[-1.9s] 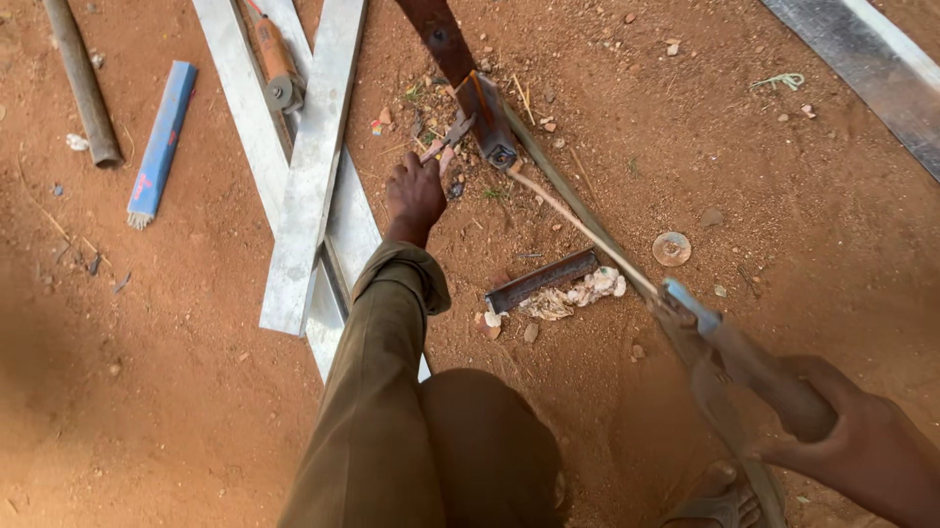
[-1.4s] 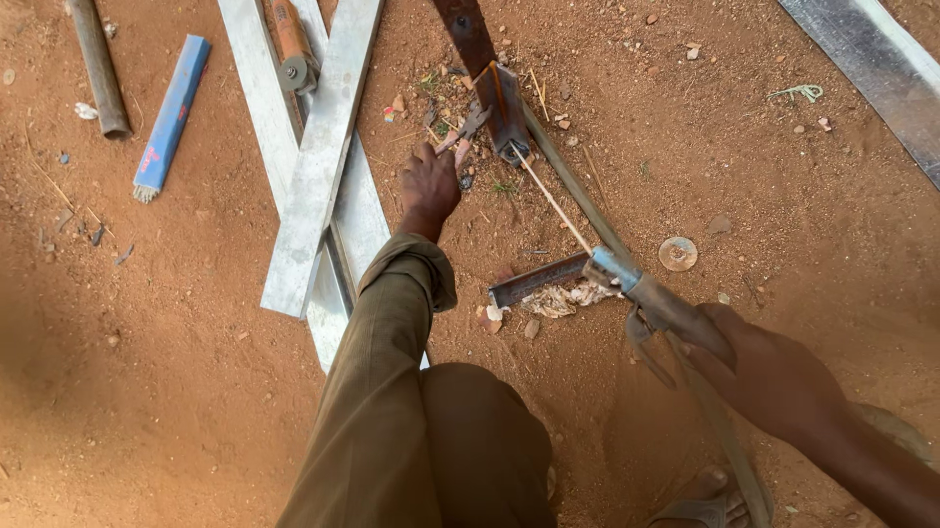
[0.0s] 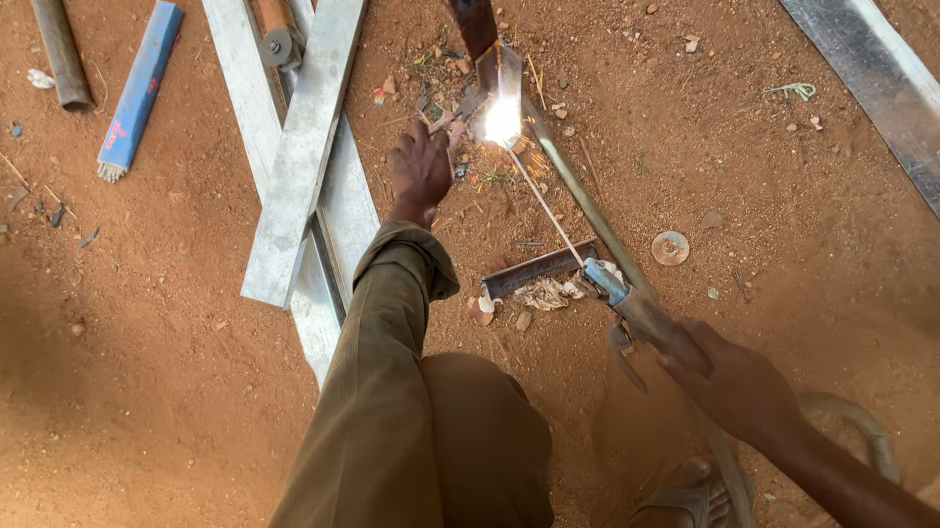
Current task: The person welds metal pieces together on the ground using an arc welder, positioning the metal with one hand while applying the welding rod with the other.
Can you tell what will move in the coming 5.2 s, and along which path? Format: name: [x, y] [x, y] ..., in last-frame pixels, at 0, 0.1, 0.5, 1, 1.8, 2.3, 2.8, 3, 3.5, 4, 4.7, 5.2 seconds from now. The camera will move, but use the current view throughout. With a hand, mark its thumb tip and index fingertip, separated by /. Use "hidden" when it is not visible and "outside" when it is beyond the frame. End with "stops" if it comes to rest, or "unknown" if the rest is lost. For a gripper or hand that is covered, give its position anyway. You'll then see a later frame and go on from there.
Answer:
welding electrode holder with rod: [640, 314] [640, 316] [631, 312] [624, 288] [653, 285] [648, 288] [647, 293] [649, 294] [644, 299] [640, 299] [634, 302] [633, 303]
right hand: [665, 362]/[683, 325] [663, 364]/[679, 324] [651, 361]/[667, 323] [642, 336]/[660, 319] [662, 317]/[654, 325] [659, 324]/[648, 324] [656, 328]/[645, 334] [656, 329]/[647, 339] [653, 331]/[641, 341] [647, 331]/[637, 340] [642, 332]/[632, 343] [639, 333]/[630, 343]

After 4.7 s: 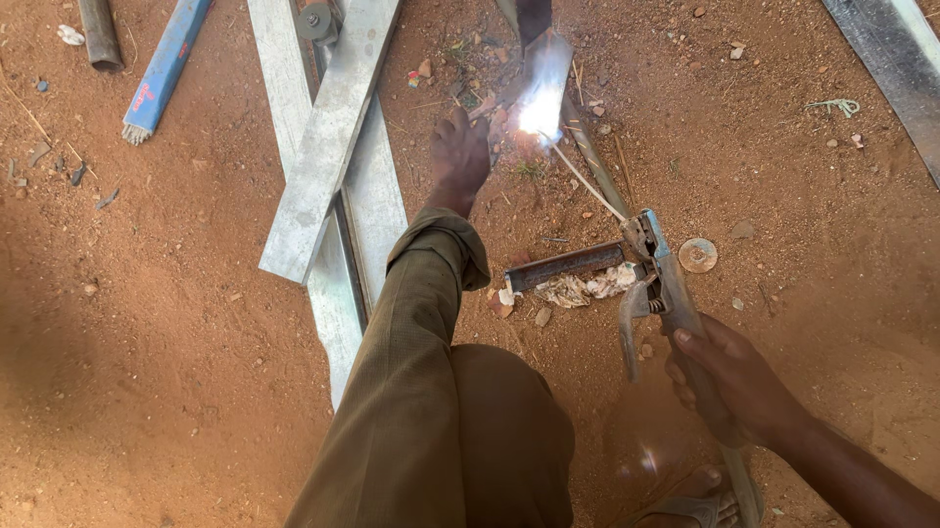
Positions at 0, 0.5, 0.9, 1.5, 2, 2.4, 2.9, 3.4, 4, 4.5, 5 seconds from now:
welding electrode holder with rod: [674, 301] [673, 302] [670, 301] [666, 299] [665, 298] [789, 356] [870, 477] [883, 452] [893, 487] outside [917, 517]
pink-handled pliers: [496, 104] [497, 105] [497, 104] [497, 104] [500, 105] [501, 102] [497, 126] [409, 245] [492, 291] [561, 250] [555, 211]
short steel angle piece: [545, 85] [545, 84] [546, 83] [545, 85] [546, 84] [548, 80] [543, 98] [443, 213] [461, 200] stops
rusty steel angle piece: [564, 267] [564, 267] [564, 267] [564, 267] [564, 267] [564, 267] [564, 267] [564, 267] [564, 267] [597, 259] [604, 208]
left hand: [477, 140]/[476, 130] [476, 139]/[477, 129] [475, 141]/[477, 127] [475, 137]/[474, 129] [476, 145]/[479, 130] [482, 139]/[482, 126] [481, 176]/[483, 147] [415, 269]/[413, 268] [481, 324]/[489, 303] [530, 285]/[545, 242] [533, 233]/[527, 201]
right hand: [682, 332]/[668, 342] [678, 332]/[666, 342] [677, 331]/[665, 341] [673, 330]/[663, 339] [672, 327]/[660, 336] [802, 407]/[818, 374] [873, 496]/[896, 484] [870, 477]/[891, 465] [878, 518]/[899, 505] outside outside/[920, 527]

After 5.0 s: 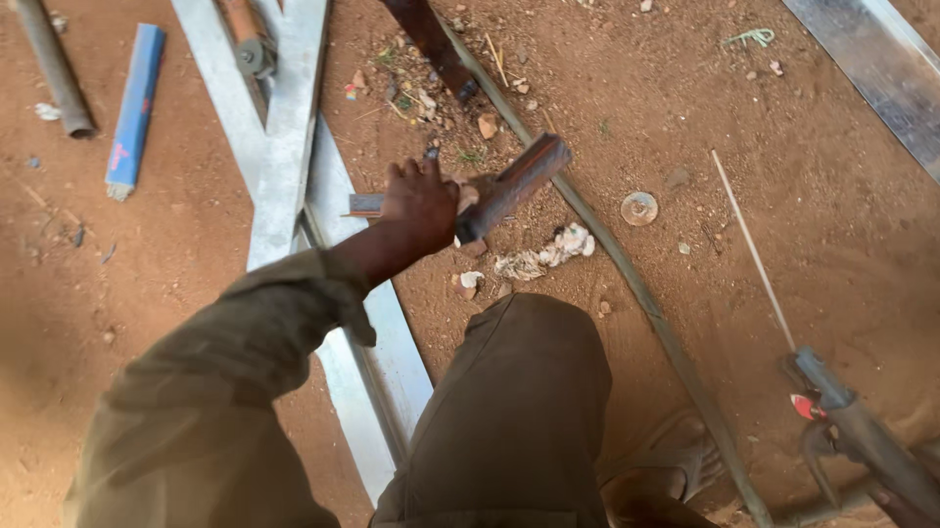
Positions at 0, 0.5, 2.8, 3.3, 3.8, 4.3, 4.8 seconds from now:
welding electrode holder with rod: [858, 428] outside hidden hidden [882, 251] [847, 239] [654, 197]
pink-handled pliers: [464, 198] hidden [400, 149] [422, 154] [381, 132] [389, 143] [388, 131]
rusty steel angle piece: [513, 188] [465, 230] [422, 111] [452, 110] [418, 83] [425, 96] [425, 85]
left hand: [446, 222]/[439, 194] [470, 263]/[464, 265] [416, 186]/[407, 189] [427, 206]/[424, 196] [378, 178]/[377, 161] [387, 189]/[388, 178] [378, 185]/[382, 178]
right hand: [845, 456]/[864, 438] [912, 324]/[924, 297] unknown

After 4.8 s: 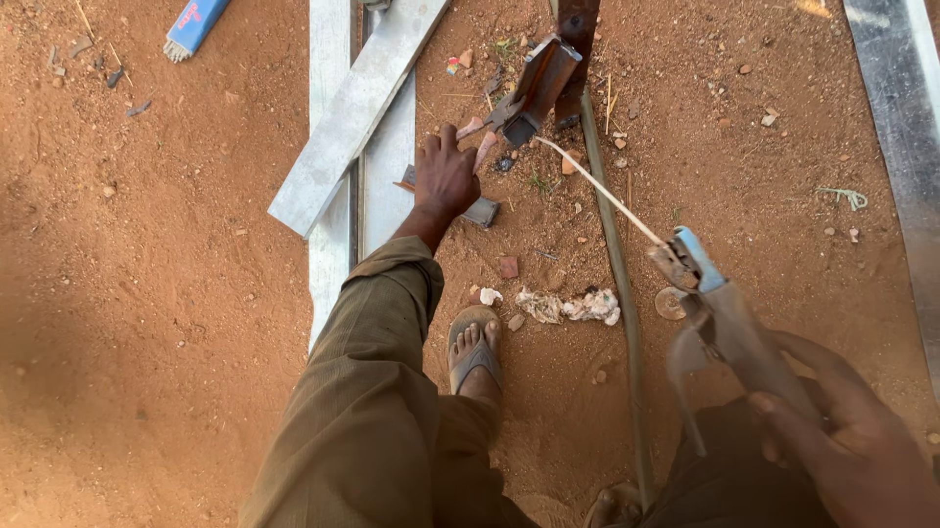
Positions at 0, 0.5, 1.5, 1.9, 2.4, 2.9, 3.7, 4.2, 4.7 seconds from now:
welding electrode holder with rod: [736, 326] [682, 310] [677, 297] [683, 294] [685, 285] [685, 284] [678, 287] [675, 287] [660, 305]
right hand: [761, 399]/[779, 347] [696, 370]/[715, 318] [692, 357]/[712, 312] [701, 355]/[721, 307] [699, 351]/[724, 301] [699, 348]/[722, 297] [690, 352]/[713, 299] [690, 351]/[715, 303] [689, 361]/[713, 303]

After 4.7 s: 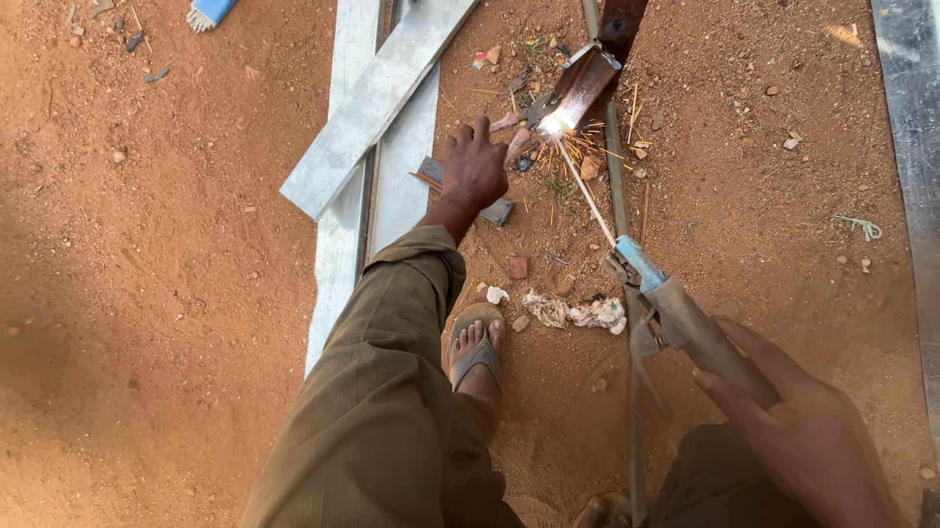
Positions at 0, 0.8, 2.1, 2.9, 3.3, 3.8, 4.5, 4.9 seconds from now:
welding electrode holder with rod: [683, 320] [710, 299] [705, 292] [706, 290] [706, 287] [702, 282] stops
right hand: [709, 379]/[737, 323] [730, 371]/[757, 320] [723, 353]/[748, 307] [724, 352]/[753, 307] [723, 352]/[751, 304] [722, 348]/[744, 297] stops

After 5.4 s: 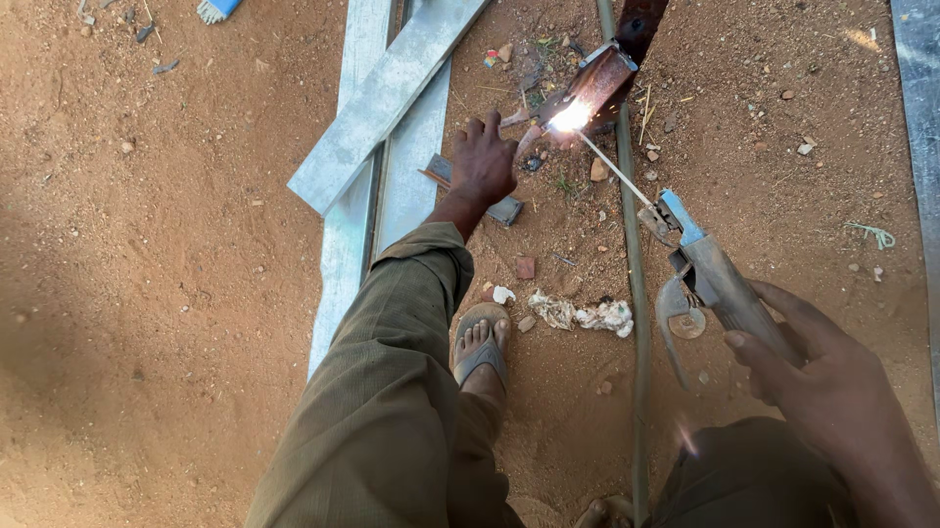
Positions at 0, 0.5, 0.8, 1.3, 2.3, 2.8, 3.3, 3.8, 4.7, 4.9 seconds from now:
welding electrode holder with rod: [717, 277] [719, 270] [729, 262] [728, 252] [734, 243] [729, 241] [727, 233] [723, 224] stops
right hand: [732, 342]/[757, 294] [736, 337]/[757, 288] [746, 328]/[763, 282] [748, 315]/[765, 271] [753, 309]/[764, 266] [752, 306]/[768, 263] [750, 296]/[766, 255] [749, 284]/[764, 249] stops

